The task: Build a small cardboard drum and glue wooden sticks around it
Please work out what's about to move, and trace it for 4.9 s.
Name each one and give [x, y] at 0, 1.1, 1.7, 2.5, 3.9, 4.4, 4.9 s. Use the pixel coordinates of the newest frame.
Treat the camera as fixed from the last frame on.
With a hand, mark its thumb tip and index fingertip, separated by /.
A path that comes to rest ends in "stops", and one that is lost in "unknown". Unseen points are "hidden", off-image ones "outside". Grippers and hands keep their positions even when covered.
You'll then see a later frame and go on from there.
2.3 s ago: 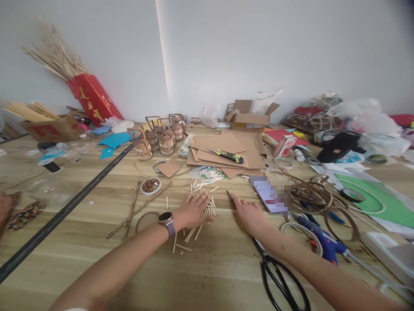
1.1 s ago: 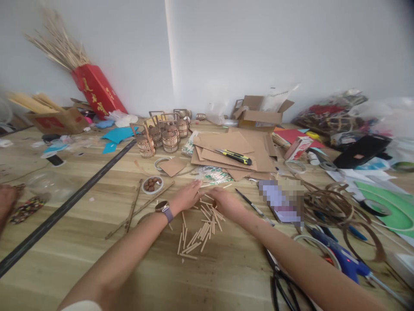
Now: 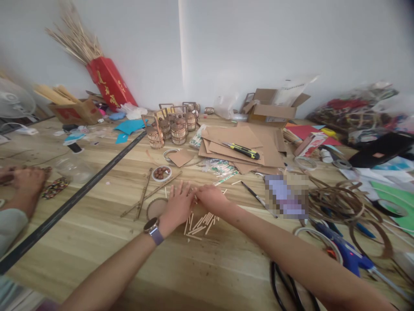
pile of short wooden sticks: [203, 218] [209, 214] [213, 224] [212, 226] [207, 232] [204, 228] [201, 232]
left hand: [190, 199]/[195, 188] [206, 199]/[204, 189] [213, 217]/[206, 201] [217, 257]/[217, 221] [203, 248]/[203, 222] [195, 199]/[192, 187] [195, 202]/[198, 195]
right hand: [197, 202]/[197, 196] [217, 196]/[219, 193] [225, 218]/[225, 217] [225, 212]/[224, 215] [208, 222]/[209, 227] [227, 192]/[226, 193] [206, 221]/[206, 226]

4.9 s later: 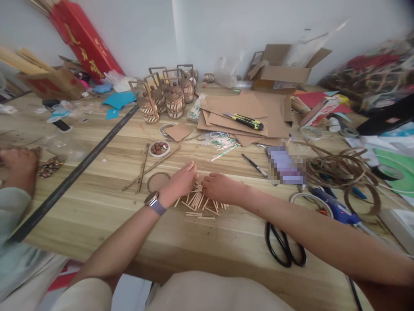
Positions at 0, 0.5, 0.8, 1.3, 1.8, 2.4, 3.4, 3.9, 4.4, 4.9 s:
pile of short wooden sticks: [202, 201] [208, 197] [197, 199] [204, 197] [205, 197] [209, 194] stops
blue hot glue gun: [336, 208] [336, 208] [336, 208] [336, 208] [336, 208] [336, 208] [350, 226] [355, 223] outside outside
black scissors: [282, 242] [282, 242] [282, 242] [282, 242] [282, 242] [282, 242] [282, 242] [282, 242] [282, 242] [293, 214]
left hand: [195, 175]/[198, 168] [200, 209]/[194, 183] [204, 210]/[194, 182] [204, 222]/[198, 185] [210, 217]/[202, 179] [203, 191]/[187, 170] [216, 207]/[206, 183] [222, 213]/[213, 184] [237, 237]/[233, 199] [306, 247]/[306, 224]
right hand: [207, 191]/[207, 195] [230, 173]/[222, 169] [196, 187]/[197, 176] [237, 175]/[234, 177] [207, 210]/[203, 183] [332, 233]/[333, 228] [347, 232]/[347, 240] [350, 225]/[352, 242] [385, 217]/[387, 228] [395, 231]/[393, 225]

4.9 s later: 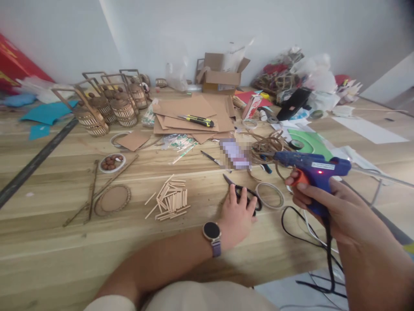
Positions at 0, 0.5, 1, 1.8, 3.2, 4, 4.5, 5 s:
pile of short wooden sticks: [171, 200] [171, 200] [171, 200] [178, 198] [182, 178] stops
blue hot glue gun: [315, 171] [226, 177] [221, 183] stops
larger round cardboard drum base: [113, 200] [113, 200] [120, 193] [134, 189] [169, 199] [188, 218] stops
smaller round cardboard lid: [114, 199] [114, 199] [122, 193] [134, 188] [169, 199] [188, 217] stops
left hand: [258, 217]/[255, 198] [168, 195]/[159, 181] [134, 196]/[119, 188] [190, 224]/[178, 187] [177, 207]/[172, 181] [152, 203]/[166, 191] [175, 224]/[170, 210] [190, 234]/[183, 198]
right hand: [290, 185]/[292, 181] [227, 180]/[222, 185] [222, 186]/[219, 191] [221, 188]/[217, 193] [218, 184]/[214, 189] stops

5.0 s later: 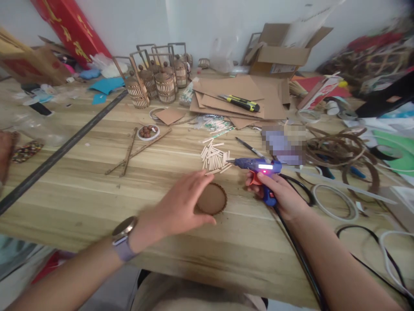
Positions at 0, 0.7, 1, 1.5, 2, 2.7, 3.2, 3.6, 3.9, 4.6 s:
blue hot glue gun: [261, 168] [260, 170] [262, 169] [221, 167] [256, 170] [255, 179] [256, 178] [257, 177] [256, 177] [262, 178]
larger round cardboard drum base: [211, 199] [176, 163] [173, 161] [171, 165] [196, 189] [205, 190] [206, 188] [205, 186] [205, 185] [222, 207]
smaller round cardboard lid: [211, 199] [185, 166] [186, 170] [194, 178] [173, 150] stops
left hand: [213, 215]/[213, 177] [186, 172]/[179, 150] [188, 166]/[180, 155] [183, 164]/[183, 165] [204, 210]/[206, 174] [207, 202]/[207, 171] [201, 199]/[216, 178] [202, 198]/[216, 175] [211, 196]/[204, 170] [219, 223]/[232, 182]
right hand: [255, 173]/[248, 177] [255, 175]/[247, 177] [256, 173]/[248, 176] [218, 170]/[212, 171] [246, 178]/[242, 177] [247, 184]/[242, 187] [250, 183]/[244, 184] [249, 181]/[243, 184] [250, 182]/[243, 184] [242, 197]/[240, 184]

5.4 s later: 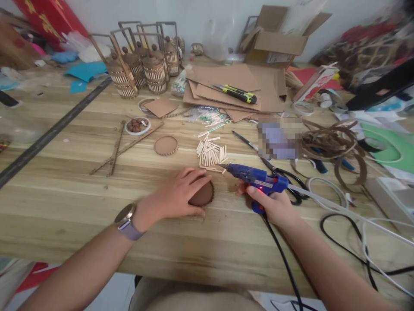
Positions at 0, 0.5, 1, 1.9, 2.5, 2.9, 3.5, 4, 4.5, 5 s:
blue hot glue gun: [258, 181] [245, 195] [241, 204] [238, 206] stops
larger round cardboard drum base: [200, 192] [197, 185] stops
left hand: [206, 216]/[213, 178] [200, 199]/[208, 172] [197, 197]/[206, 171] stops
right hand: [246, 187]/[240, 188] [231, 205]/[236, 206] [230, 210]/[237, 212] [229, 209]/[238, 214] stops

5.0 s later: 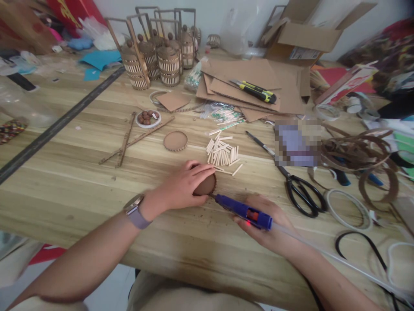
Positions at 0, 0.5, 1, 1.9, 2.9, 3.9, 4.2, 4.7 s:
blue hot glue gun: [245, 213] [254, 202] [268, 197] [263, 201] hidden [268, 188] [259, 201] [254, 205]
larger round cardboard drum base: [204, 184] [203, 183] [202, 181] [203, 179] [203, 179] [202, 174] [203, 175] [205, 176]
left hand: [205, 196]/[217, 172] [202, 197]/[215, 170] [201, 194]/[214, 169] [352, 252]/[334, 262] [328, 252]/[314, 265] [203, 189]/[211, 155] [205, 188]/[213, 158] [206, 188]/[215, 157]
right hand: [235, 215]/[246, 221] [241, 208]/[243, 205] [256, 202]/[248, 208] [250, 202]/[251, 201] unknown

